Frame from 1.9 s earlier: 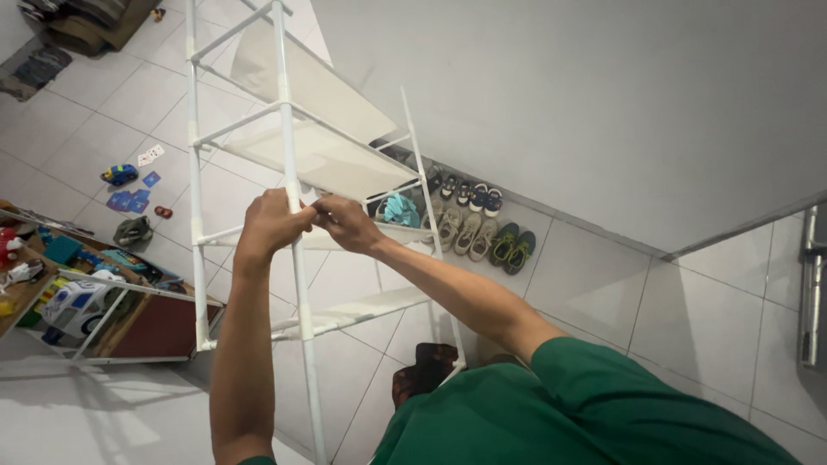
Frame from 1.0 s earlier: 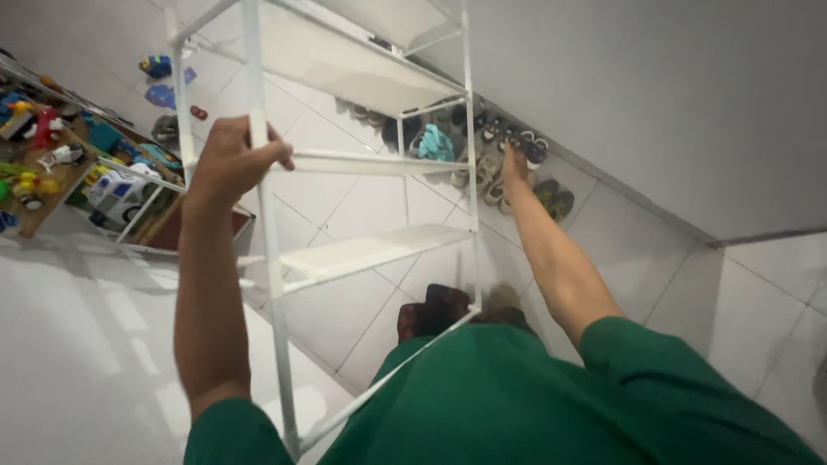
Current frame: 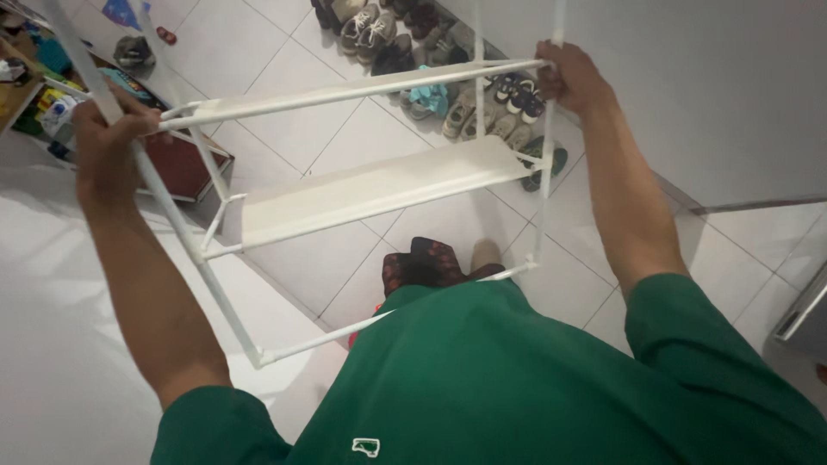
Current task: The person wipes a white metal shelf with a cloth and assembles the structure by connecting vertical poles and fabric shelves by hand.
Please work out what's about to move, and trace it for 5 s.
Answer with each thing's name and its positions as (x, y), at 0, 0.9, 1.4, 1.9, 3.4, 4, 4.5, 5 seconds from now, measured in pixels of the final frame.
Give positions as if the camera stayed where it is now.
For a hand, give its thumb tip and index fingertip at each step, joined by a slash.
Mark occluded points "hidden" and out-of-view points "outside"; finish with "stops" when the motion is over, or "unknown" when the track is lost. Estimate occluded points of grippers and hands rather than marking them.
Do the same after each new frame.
white metal rack with fabric shelves: (355, 90) (439, 60) (450, 53) (454, 41) (545, 97) (569, 139) (576, 121) (574, 128)
left hand: (148, 128)/(149, 129) (260, 60)/(258, 54) (259, 52)/(262, 51) (223, 13)/(247, 40) (359, 2)/outside (415, 70)/(414, 26) (436, 57)/(459, 15) (439, 64)/outside
right hand: (541, 47)/(545, 58) (635, 68)/(644, 38) outside outside (748, 123)/(744, 121) (752, 186)/(746, 185) (784, 168)/(773, 168) (770, 178)/(762, 176)

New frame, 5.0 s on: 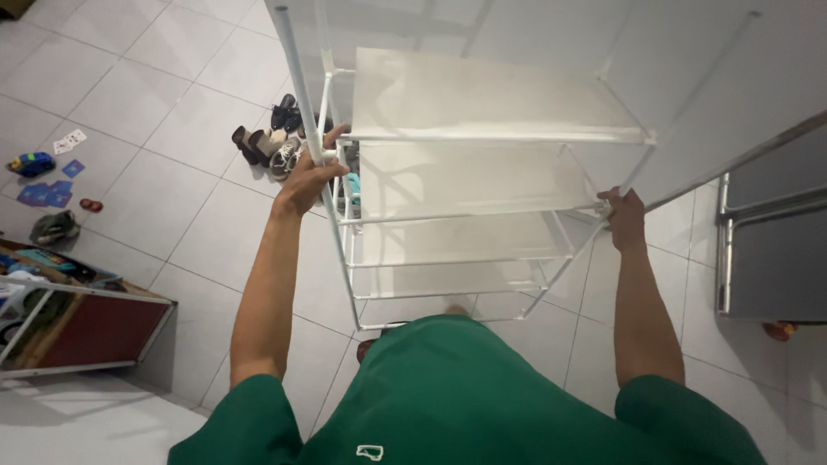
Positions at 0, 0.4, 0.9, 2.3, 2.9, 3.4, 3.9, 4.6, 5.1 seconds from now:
white metal rack with fabric shelves: (465, 194) (462, 205) (421, 209) (352, 237) (348, 243) (349, 243) (353, 247) (364, 232) (366, 221)
left hand: (346, 175)/(344, 132) (358, 156)/(363, 129) (349, 153)/(351, 137) (311, 170)/(324, 151) (299, 144)/(310, 146) (305, 146)/(314, 147) (322, 158)/(327, 155) (303, 137)/(309, 130) (218, 106)/(250, 106)
right hand: (613, 189)/(609, 190) (599, 193)/(597, 198) (565, 193)/(562, 194) (330, 167)/(328, 158) (336, 167)/(336, 163) (331, 174)/(331, 169) (345, 200)/(347, 159) (468, 248)/(484, 237) (503, 217)/(489, 230)

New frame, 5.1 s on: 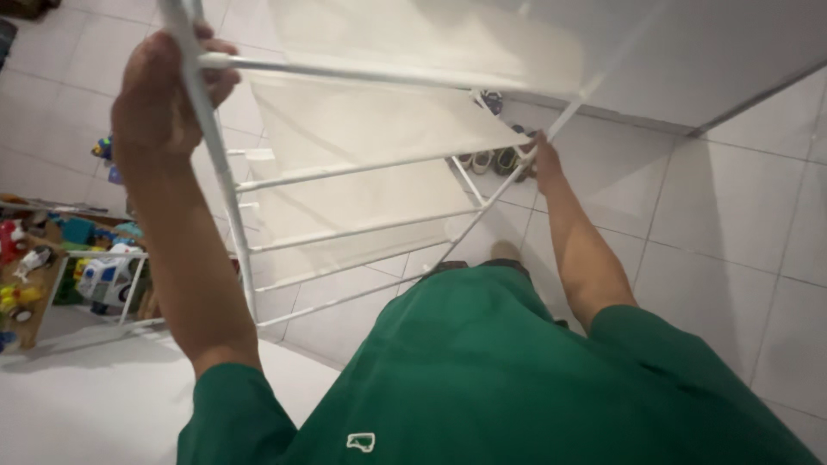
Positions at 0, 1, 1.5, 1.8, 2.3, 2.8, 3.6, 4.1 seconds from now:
white metal rack with fabric shelves: (375, 155) (434, 123) (418, 135) (413, 138) (417, 143) (408, 143) (454, 129) (451, 139)
left hand: (153, 43)/(199, 36) (190, 124)/(230, 102) (179, 136)/(217, 116) (160, 137)/(199, 131) (101, 122)/(148, 116) (95, 120)/(130, 109) (301, 132)/(294, 128) (550, 94)/(545, 79)
right hand: (540, 128)/(524, 146) (615, 62)/(627, 51) (616, 51)/(618, 42) (613, 41)/(609, 45) (594, 73)/(613, 52) (591, 82)/(607, 61) (582, 58)/(586, 65) (560, 49)/(586, 55)

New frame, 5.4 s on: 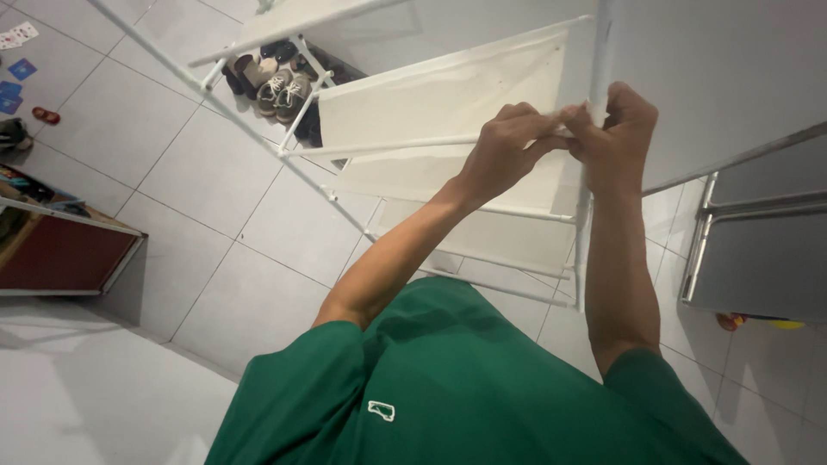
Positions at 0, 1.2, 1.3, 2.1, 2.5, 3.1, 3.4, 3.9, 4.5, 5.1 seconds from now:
white metal rack with fabric shelves: (446, 152) (497, 159) (510, 150) (473, 137) (460, 132) (435, 129) (435, 129) (421, 122) (422, 125) (433, 147)
left hand: (564, 141)/(563, 121) (344, 187)/(328, 196) (285, 185)/(291, 190) (211, 76)/(222, 67) (185, 54)/(186, 38) outside outside/(73, 2) outside outside (112, 31)/(102, 44)
right hand: (570, 103)/(590, 117) (630, 117)/(642, 122) (662, 130)/(675, 140) (696, 96)/(705, 114) (677, 96)/(703, 104) (642, 99)/(666, 96) (632, 100)/(657, 95) (633, 81)/(656, 87) (633, 94)/(652, 102) (612, 159)/(613, 154)

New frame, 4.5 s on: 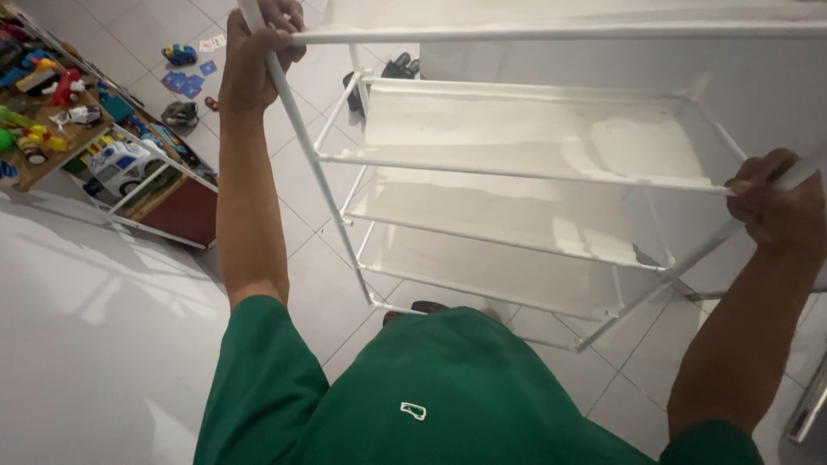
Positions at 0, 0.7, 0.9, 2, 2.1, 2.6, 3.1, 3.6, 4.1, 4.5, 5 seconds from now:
white metal rack with fabric shelves: (504, 174) (510, 196) (508, 201) (484, 191) (481, 192) (491, 200) (505, 207) (513, 201) (523, 198) (522, 199) (530, 206)
left hand: (282, 39)/(286, 38) (290, 66)/(281, 74) (278, 67)/(269, 79) (261, 86)/(252, 84) (263, 83)/(254, 81) (270, 83)/(269, 83) (268, 78)/(271, 79) (273, 71)/(277, 63) (296, 60)/(270, 46) (641, 195)/(648, 172) (663, 204)/(663, 184)
right hand: (741, 187)/(763, 199) (704, 249)/(706, 244) (720, 253)/(703, 244) (647, 265)/(645, 263) (649, 268)/(645, 267) (701, 223)/(684, 237) (751, 168)/(747, 192) (740, 157)/(757, 156) (721, 141)/(716, 166) (685, 139)/(685, 159) (746, 156)/(705, 195)

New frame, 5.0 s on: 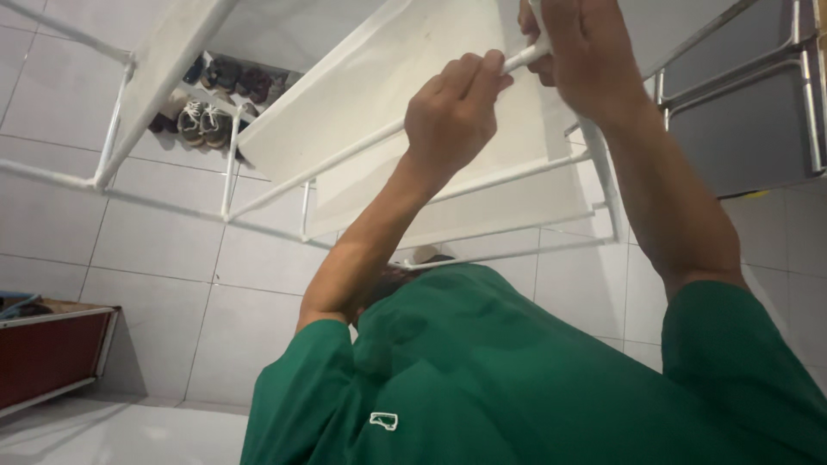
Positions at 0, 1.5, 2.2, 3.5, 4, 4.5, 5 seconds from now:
white metal rack with fabric shelves: (394, 149) (443, 97) (267, 115) (212, 219) (244, 184) (230, 190) (204, 218)
left hand: (507, 76)/(497, 56) (274, 100)/(290, 110) (289, 127)/(280, 131) (167, 191)/(164, 186) (174, 150)/(177, 158) (164, 160)/(165, 175) (164, 158)/(165, 177)
right hand: outside/(536, 47) (716, 10)/(685, 23) (511, 168)/(506, 169) (236, 187)/(239, 188) (186, 225)/(208, 227) (177, 177)/(184, 161) (173, 171)/(173, 167)

